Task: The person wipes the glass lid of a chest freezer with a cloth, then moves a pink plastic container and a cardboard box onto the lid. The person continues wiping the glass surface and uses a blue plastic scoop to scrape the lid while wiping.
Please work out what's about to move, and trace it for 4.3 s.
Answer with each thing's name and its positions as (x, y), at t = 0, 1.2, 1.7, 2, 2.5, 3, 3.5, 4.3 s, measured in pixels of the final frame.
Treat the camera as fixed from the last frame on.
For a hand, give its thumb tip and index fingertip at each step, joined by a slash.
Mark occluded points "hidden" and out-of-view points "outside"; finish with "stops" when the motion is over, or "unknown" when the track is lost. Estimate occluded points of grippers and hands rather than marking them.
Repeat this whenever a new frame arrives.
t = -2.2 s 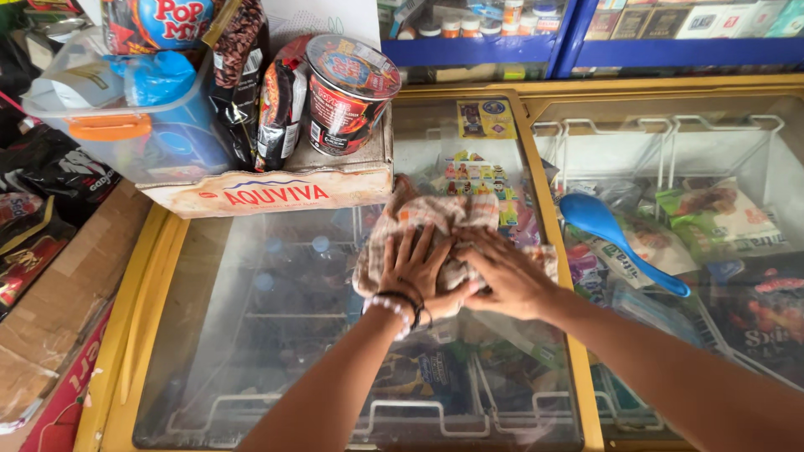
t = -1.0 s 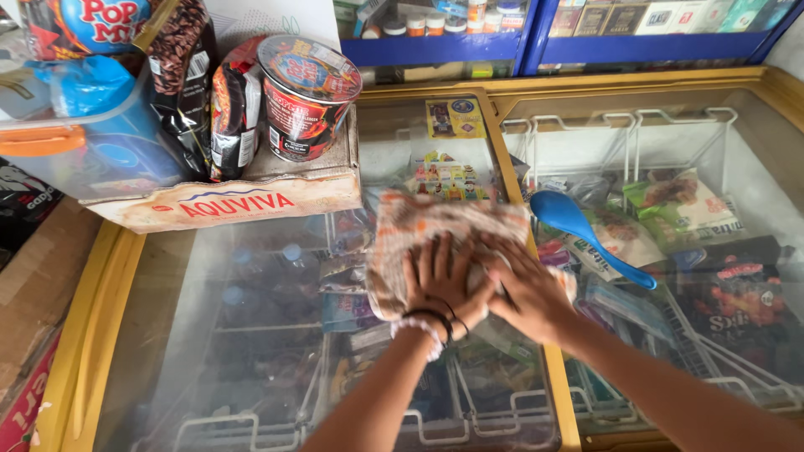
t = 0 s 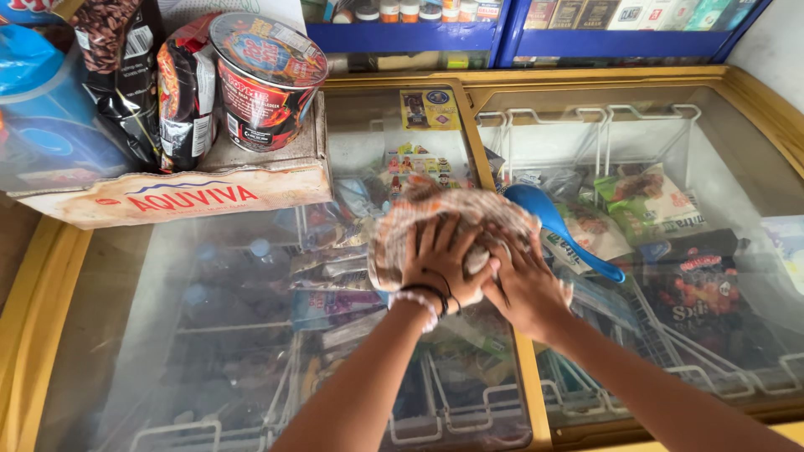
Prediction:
orange-and-white checked cloth: (450, 232) (436, 317) (381, 331) (355, 328) (354, 323) (333, 305) (313, 326) (351, 315)
blue plastic scoop: (557, 226) (468, 258) hidden hidden hidden hidden (355, 246) (313, 234)
left hand: (497, 266)/(478, 221) (373, 302)/(432, 282) (375, 307)/(364, 300) (333, 286)/(313, 285) (314, 282)/(299, 276) (280, 264)/(289, 291) (243, 301)/(296, 275) (276, 227)/(312, 248)
right hand: (483, 274)/(487, 237) (491, 324)/(476, 282) (417, 366)/(406, 343) (377, 362)/(366, 338) (361, 376)/(326, 346) (347, 370)/(320, 335) (389, 313)/(379, 274) (357, 355)/(347, 333)

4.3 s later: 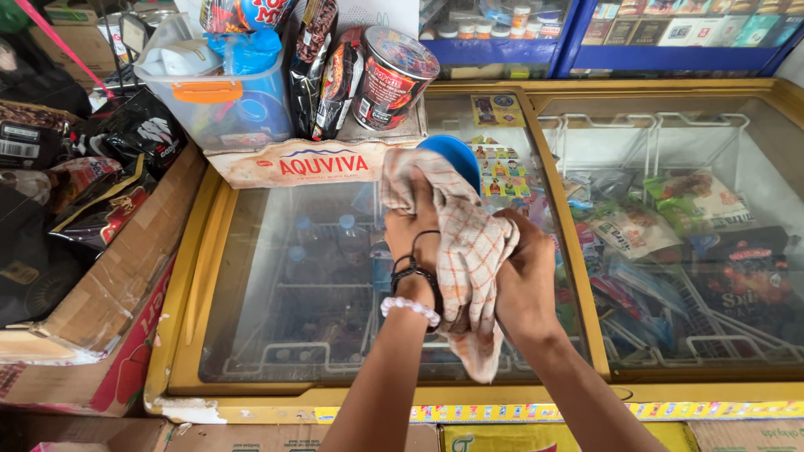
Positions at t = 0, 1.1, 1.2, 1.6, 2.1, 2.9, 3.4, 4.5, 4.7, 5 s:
orange-and-white checked cloth: (459, 245) (437, 252) (444, 252) (462, 251) (488, 254) (477, 259) (467, 267) (434, 251) (430, 262) (401, 282)
blue plastic scoop: (456, 169) (453, 201) (455, 195) (442, 168) (495, 172) (435, 153) (439, 164) (377, 171) (384, 180) (361, 211)
left hand: (419, 172)/(429, 200) (400, 173)/(387, 183) (408, 180)/(401, 195) (437, 215)/(435, 208) (441, 203)/(449, 204) (445, 193)/(437, 184) (452, 202)/(444, 192) (394, 204)/(398, 209) (404, 223)/(407, 233) (376, 259)/(392, 264)
right hand: (485, 243)/(478, 230) (478, 253)/(470, 252) (475, 252)/(467, 249) (467, 240)/(472, 244) (509, 196)/(507, 207) (504, 191)/(482, 189) (465, 212)/(461, 224) (427, 263)/(424, 262) (423, 256)/(421, 248) (388, 266)/(400, 274)

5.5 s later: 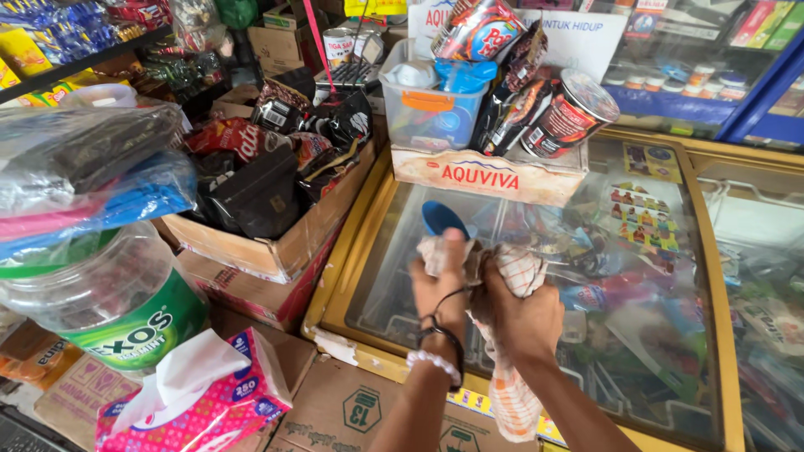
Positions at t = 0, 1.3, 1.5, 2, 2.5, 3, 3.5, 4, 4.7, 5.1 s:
orange-and-white checked cloth: (505, 295) (501, 302) (443, 275) (386, 270) (400, 238) (413, 221) (386, 248) (370, 261) (392, 210) (391, 213)
blue plastic scoop: (447, 226) (361, 252) (366, 268) (355, 278) (355, 262) (358, 267) (348, 291) (340, 313) (357, 271) (352, 268)
left hand: (456, 240)/(440, 251) (342, 234)/(353, 241) (365, 259)/(367, 261) (356, 273)/(350, 268) (353, 261)/(339, 246) (358, 266)/(350, 258) (345, 290)/(342, 282) (342, 309)/(336, 299) (359, 269)/(355, 260) (354, 265)/(351, 256)
right hand: (487, 266)/(511, 288) (514, 259)/(556, 266) (428, 300)/(436, 269) (379, 302)/(364, 273) (391, 252)/(380, 222) (395, 213)/(396, 189) (373, 252)/(365, 230) (367, 274)/(356, 248) (369, 202)/(375, 177) (368, 212)/(372, 187)

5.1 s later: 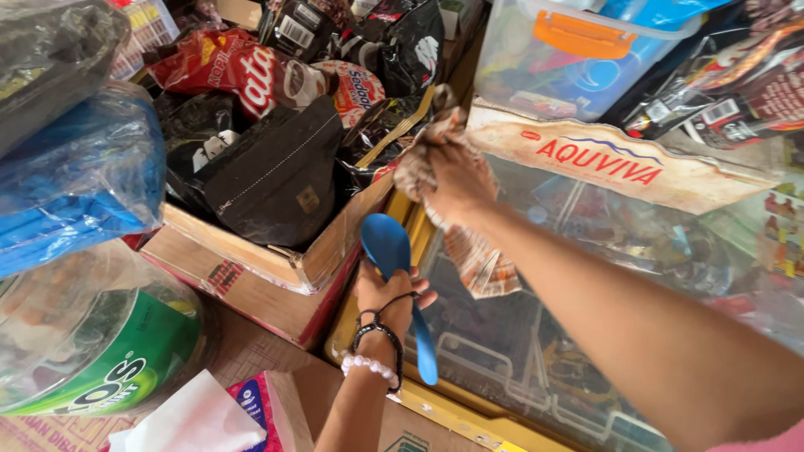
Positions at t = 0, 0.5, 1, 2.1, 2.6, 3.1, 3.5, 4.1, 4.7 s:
orange-and-white checked cloth: (455, 195) (429, 263) (439, 340) (460, 224) (474, 288) (478, 320) (484, 258) (591, 264) (567, 361)
blue plastic scoop: (397, 276) (375, 301) (370, 339) (390, 285) (402, 307) (417, 313) (418, 266) (466, 286) (484, 325)
left hand: (402, 276)/(395, 256) (381, 301)/(363, 269) (379, 333)/(364, 324) (389, 291)/(379, 265) (405, 309)/(396, 289) (435, 319)/(401, 288) (430, 274)/(407, 249) (483, 296)/(456, 267) (486, 332)/(479, 306)
right hand: (422, 190)/(430, 150) (402, 303)/(393, 248) (398, 384)/(385, 347) (427, 219)/(451, 183) (450, 303)/(457, 264) (460, 359)/(459, 318) (454, 267)/(463, 227) (553, 252)/(584, 228) (559, 421)/(573, 370)

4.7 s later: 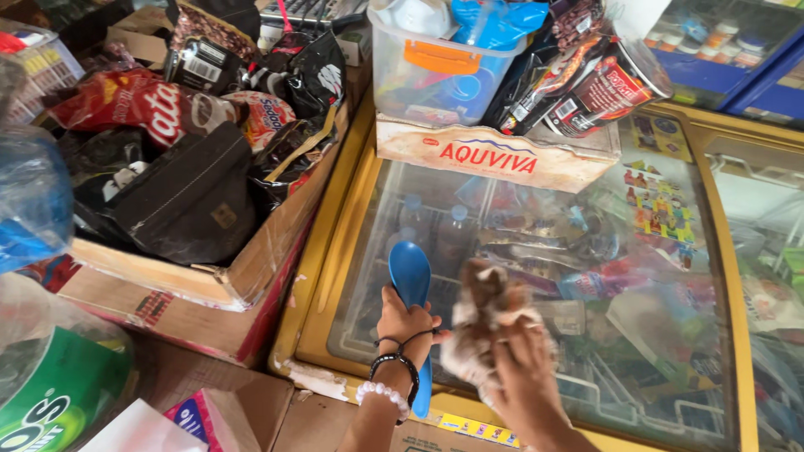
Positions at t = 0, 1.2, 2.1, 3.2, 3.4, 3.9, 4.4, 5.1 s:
orange-and-white checked cloth: (490, 326) (475, 230) (461, 342) (479, 372) (549, 390) (622, 410) (540, 341) (562, 359)
blue plastic scoop: (415, 305) (377, 279) (389, 302) (418, 331) (428, 338) (459, 348) (479, 328) (495, 330)
left hand: (416, 311)/(409, 290) (380, 283)/(374, 270) (389, 306)/(382, 283) (421, 335)/(415, 310) (428, 344)/(421, 315) (461, 352)/(455, 324) (487, 335)/(464, 293) (514, 368)/(473, 297)
right hand: (489, 380)/(494, 332) (447, 228)/(469, 206) (477, 400)/(454, 362) (473, 415)/(487, 389) (548, 430)/(551, 396) (603, 441)/(624, 419) (515, 385)/(530, 345) (532, 406)/(531, 356)

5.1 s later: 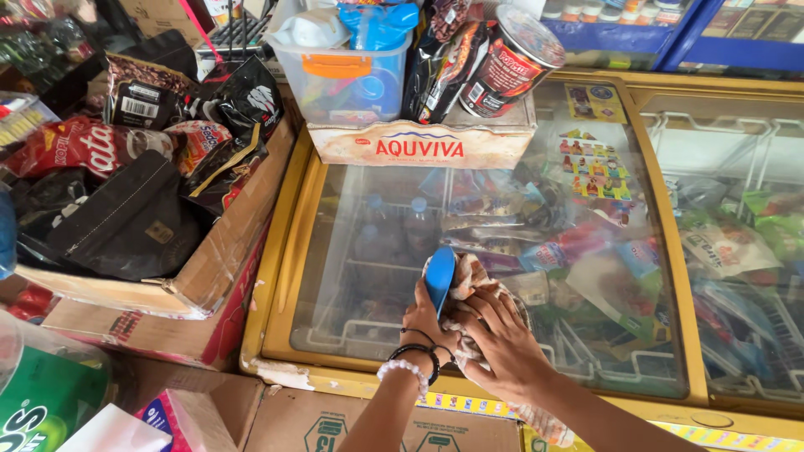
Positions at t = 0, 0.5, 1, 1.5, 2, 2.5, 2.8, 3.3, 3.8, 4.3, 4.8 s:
orange-and-white checked cloth: (484, 314) (529, 340) (601, 362) (699, 376) (783, 398) (780, 396) (766, 394) outside (793, 379) outside outside
blue plastic scoop: (436, 301) (480, 315) (555, 325) (663, 344) (741, 359) (735, 363) (733, 356) (727, 336) (737, 362) (753, 368) (770, 349)
left hand: (456, 333)/(413, 274) (490, 358)/(455, 291) (562, 373)/(525, 299) (661, 388)/(631, 309) (738, 394)/(710, 321) (725, 405)/(695, 333) (719, 392)/(692, 320) (737, 374)/(697, 309) (748, 409)/(704, 330) (754, 402)/(720, 329) (774, 375)/(746, 317)
right hand: (464, 360)/(456, 315) (505, 383)/(492, 342) (592, 390)/(593, 351) (691, 412)/(694, 376) (764, 425)/(787, 373) (735, 398)/(772, 367) (734, 412)/(759, 370) outside (752, 413)/(790, 377) (778, 432)/(801, 383) outside

